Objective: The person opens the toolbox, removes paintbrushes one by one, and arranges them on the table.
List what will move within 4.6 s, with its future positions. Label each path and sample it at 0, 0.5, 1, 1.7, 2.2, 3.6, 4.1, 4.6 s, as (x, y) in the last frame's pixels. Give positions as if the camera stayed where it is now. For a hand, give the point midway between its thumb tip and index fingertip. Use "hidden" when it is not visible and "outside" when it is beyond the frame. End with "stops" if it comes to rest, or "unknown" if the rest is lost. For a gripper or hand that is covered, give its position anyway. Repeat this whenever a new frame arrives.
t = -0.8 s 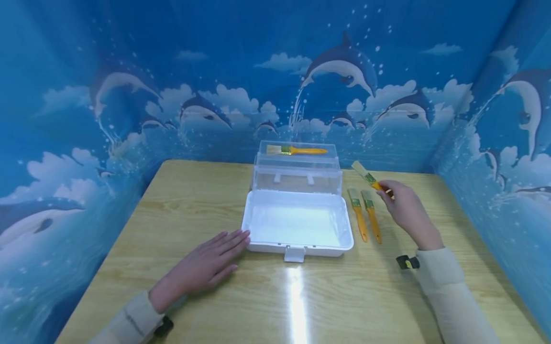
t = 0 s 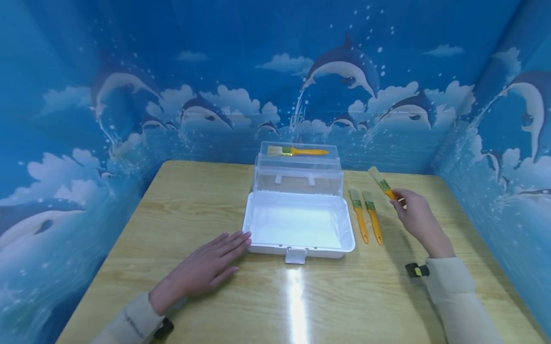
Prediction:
narrow orange-handled paintbrush: (387, 190) (394, 192) (397, 195) (399, 201) (397, 211) (391, 215) stops
right hand: (390, 197) (396, 199) (398, 201) (401, 206) (398, 215) (391, 220) stops

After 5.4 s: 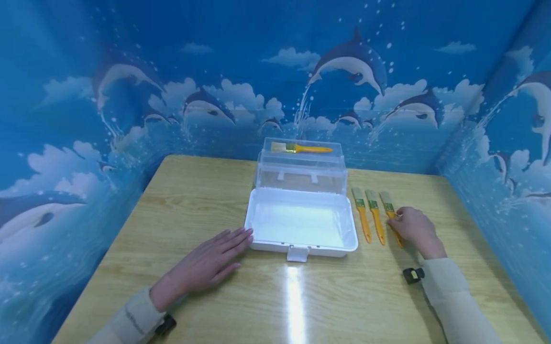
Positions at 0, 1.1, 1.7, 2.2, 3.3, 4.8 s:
right hand: (394, 219) (367, 204) (335, 173) (322, 151) (307, 153) (306, 149)

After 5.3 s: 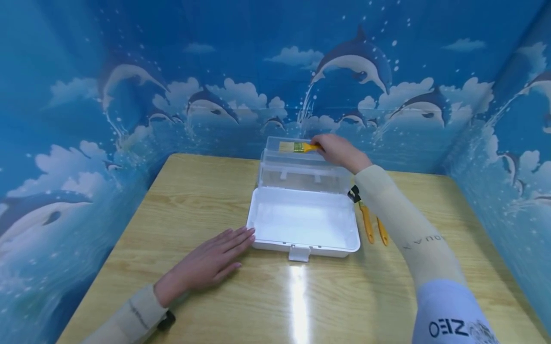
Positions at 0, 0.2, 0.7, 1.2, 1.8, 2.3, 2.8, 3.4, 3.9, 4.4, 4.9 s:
wide orange-handled paintbrush: (309, 147) (311, 147) (318, 147) (322, 149) (326, 150) (330, 155) (333, 157) (339, 161) (345, 164) (347, 167) (351, 170)
right hand: (311, 149) (314, 149) (322, 150) (325, 152) (331, 153) (335, 159) (339, 161) (346, 165) (352, 168) (354, 172) (359, 175)

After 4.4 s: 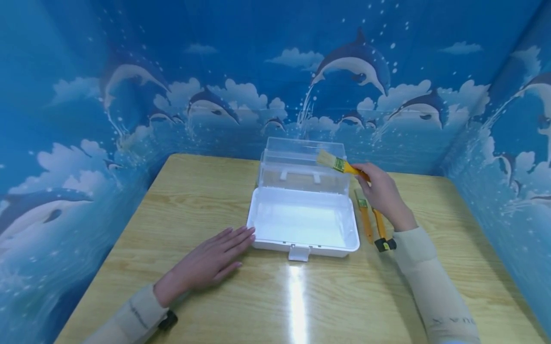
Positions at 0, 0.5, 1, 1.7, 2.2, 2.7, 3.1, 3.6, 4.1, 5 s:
wide orange-handled paintbrush: (347, 167) (351, 170) (354, 173) (361, 175) (367, 178) (374, 182) (379, 185) (385, 190) (393, 197) (408, 208)
right hand: (354, 172) (358, 175) (362, 178) (368, 181) (373, 185) (379, 187) (384, 191) (390, 196) (398, 203) (410, 214)

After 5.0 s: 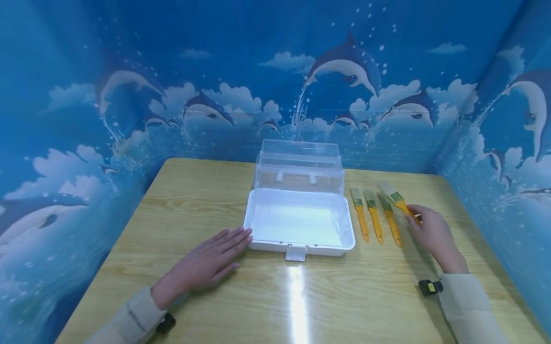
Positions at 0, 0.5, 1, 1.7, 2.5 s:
wide orange-handled paintbrush: (402, 205) (408, 209) (412, 210) (410, 214) (409, 215)
right hand: (404, 212) (411, 215) (415, 218) (412, 226) (411, 222)

